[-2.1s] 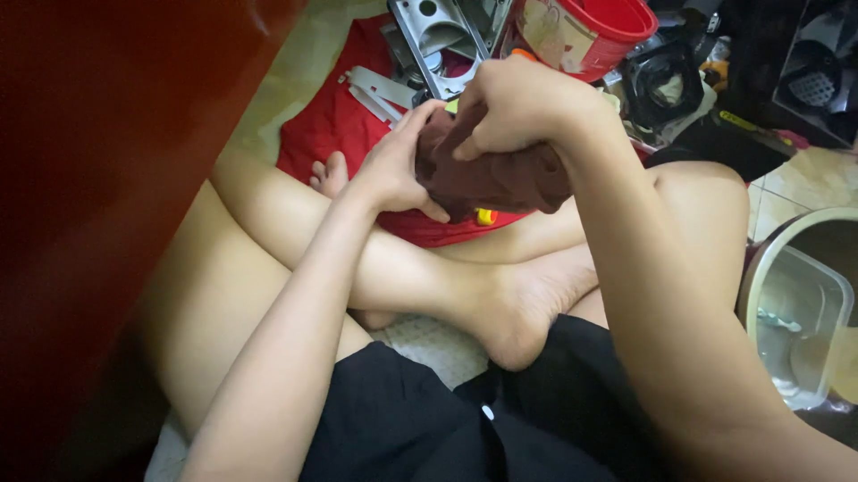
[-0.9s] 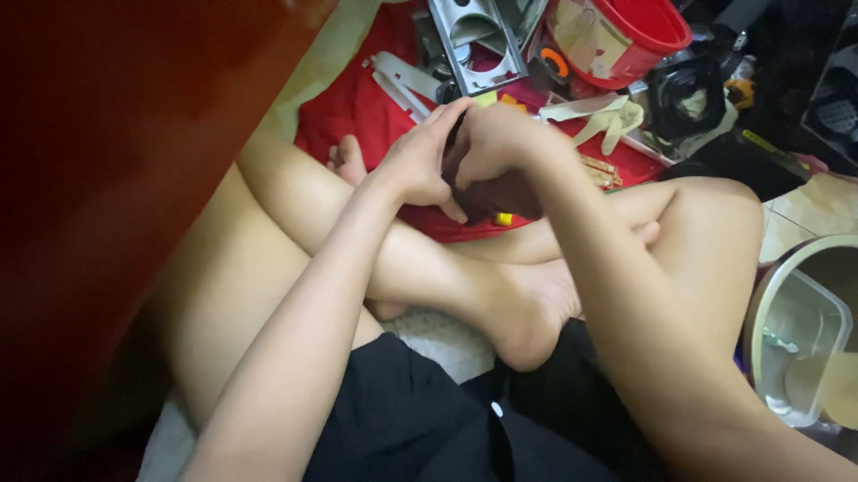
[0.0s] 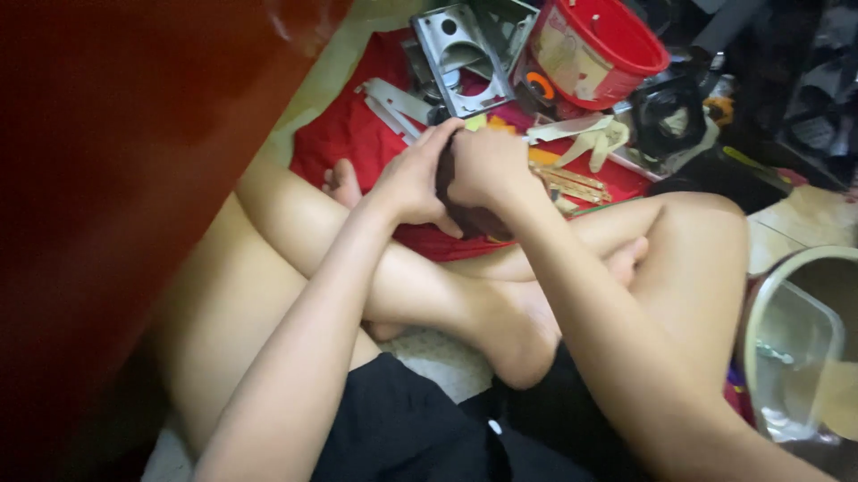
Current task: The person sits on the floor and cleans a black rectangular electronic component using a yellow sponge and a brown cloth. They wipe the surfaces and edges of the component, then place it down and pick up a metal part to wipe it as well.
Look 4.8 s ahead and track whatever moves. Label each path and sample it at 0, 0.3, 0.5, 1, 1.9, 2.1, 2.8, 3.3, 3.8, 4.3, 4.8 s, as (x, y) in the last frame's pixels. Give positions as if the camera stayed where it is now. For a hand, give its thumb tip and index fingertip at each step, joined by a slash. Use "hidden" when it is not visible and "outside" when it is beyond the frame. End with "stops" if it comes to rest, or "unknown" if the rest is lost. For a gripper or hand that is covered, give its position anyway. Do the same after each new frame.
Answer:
brown cloth: (472, 208) (507, 199) (476, 208) (485, 203) (626, 211) (599, 202) (595, 185) (636, 221) (481, 169) (512, 147) (539, 175)
black plastic speaker housing: (449, 177) (453, 173) (450, 177) (455, 175) (507, 197) (506, 193) (491, 174) (472, 180) (454, 204) (457, 193) (463, 188)
left hand: (458, 244)/(466, 123) (454, 244)/(465, 127) (458, 244)/(463, 125) (457, 241)/(470, 121) (473, 239)/(481, 147) (474, 241)/(486, 183) (499, 188)/(487, 191) (431, 126)/(439, 135) (436, 146)/(460, 160) (426, 137)/(426, 148) (430, 131)/(427, 144)
right hand: (459, 177)/(467, 163) (478, 168)/(477, 155) (464, 181)/(472, 164) (467, 177)/(466, 162) (608, 237)/(588, 174) (682, 179)/(662, 169) (702, 197)/(667, 187) (695, 198)/(671, 190) (443, 195)/(472, 130) (544, 111)/(531, 92) (581, 143)/(535, 147)

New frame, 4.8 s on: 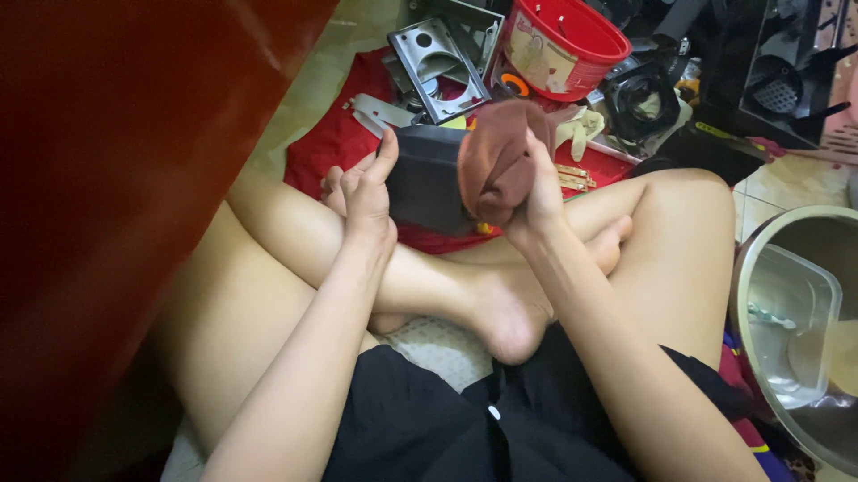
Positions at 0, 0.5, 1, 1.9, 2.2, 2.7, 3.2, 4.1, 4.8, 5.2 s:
brown cloth: (501, 161) (502, 228) (484, 339) stops
black plastic speaker housing: (429, 178) (424, 162) (420, 157) (651, 42) (696, 2) (688, 16) stops
left hand: (395, 131)/(397, 145) (367, 121)/(369, 142) (449, 174)/(423, 160) (442, 196)/(445, 156) (452, 212)/(450, 196) (454, 199)/(456, 180) (484, 139)/(501, 130) (501, 3)/outside (471, 72)/(465, 8) (481, 52)/(470, 13)
right hand: (533, 125)/(497, 136) (510, 195)/(510, 206) (549, 170)/(531, 173) (678, 88)/(649, 93) (697, 31)/(675, 36) (631, 105)/(605, 115) (603, 120)/(574, 128) (595, 140)/(571, 134) (599, 125)/(574, 126) (605, 119)/(583, 119)

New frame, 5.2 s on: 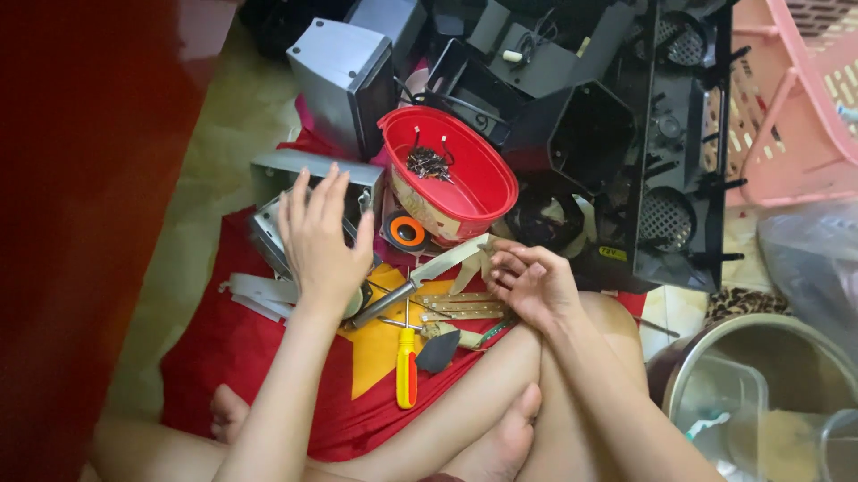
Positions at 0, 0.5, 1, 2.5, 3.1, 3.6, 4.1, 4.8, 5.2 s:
brown cloth: outside outside outside outside outside outside outside outside (413, 481)
dark gray-black speaker housing with round opening: (390, 23) (390, 23) (414, 30) (442, 474) outside (362, 443) outside outside outside
left hand: (371, 213)/(350, 177) (388, 68)/(336, 19) (402, 77)/(352, 39) (413, 440)/(385, 326) (405, 451)/(369, 351) (369, 437)/(327, 342) (403, 445)/(342, 343) outside/(408, 481) outside/(363, 464)
right hand: (520, 247)/(499, 241) (577, 245)/(561, 229) (576, 249)/(559, 236) (563, 299)/(536, 287) (556, 286)/(532, 273) (546, 279)/(528, 270) (542, 286)/(527, 273) (511, 407)/(477, 393) outside/(405, 457)

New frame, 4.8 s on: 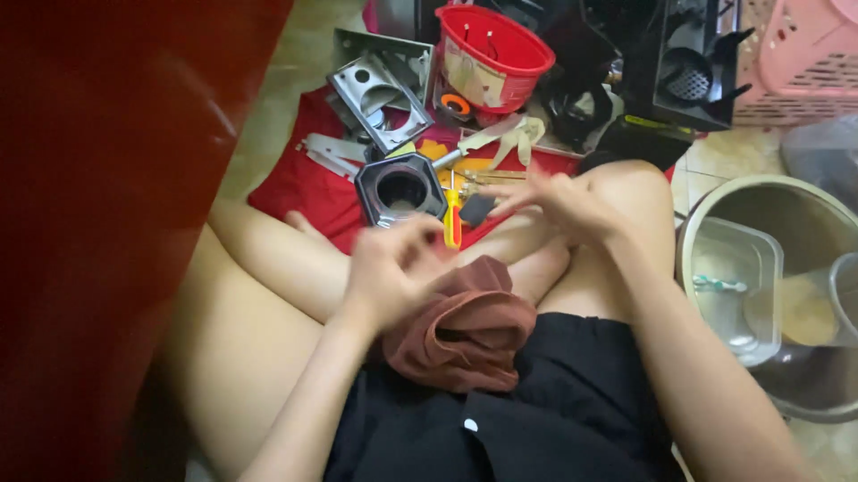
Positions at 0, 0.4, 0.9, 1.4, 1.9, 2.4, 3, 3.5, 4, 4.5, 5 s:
brown cloth: (459, 332) (440, 316) (412, 203) (385, 221) (410, 240) (409, 255) (414, 257) (412, 247) (408, 256) (410, 266) (408, 264)
dark gray-black speaker housing with round opening: (401, 194) (401, 194) (401, 194) (401, 194) hidden hidden (412, 168) (410, 144) (405, 168) (412, 191) (409, 196)
left hand: (462, 274)/(444, 243) (403, 275)/(407, 247) (353, 174)/(334, 179) (342, 165)/(354, 156) (361, 181)/(395, 179) (385, 190)/(361, 169) (394, 171)/(388, 183) (387, 177)/(389, 163) (405, 184)/(377, 179) (402, 192)/(372, 222) (397, 190)/(367, 200)
right hand: (526, 234)/(498, 227) (506, 318)/(440, 242) (482, 182)/(487, 210) (430, 252)/(439, 200) (447, 254)/(435, 238) (408, 181)/(413, 146) (396, 179)/(407, 169) (405, 172)/(415, 165) (404, 171)/(408, 160) (401, 175)/(419, 178) (401, 182)/(416, 171)

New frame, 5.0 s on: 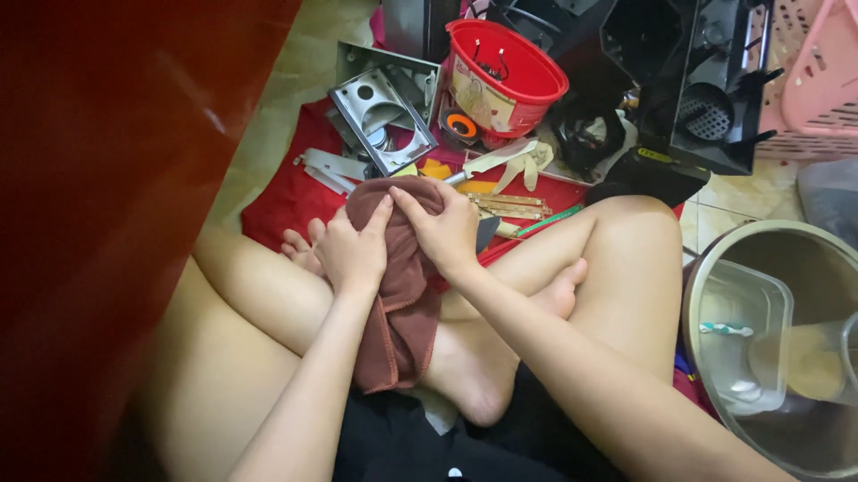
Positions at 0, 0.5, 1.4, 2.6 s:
left hand: (389, 201)/(356, 209) (390, 202)/(383, 182) (395, 196)/(399, 180) (392, 199)/(362, 189)

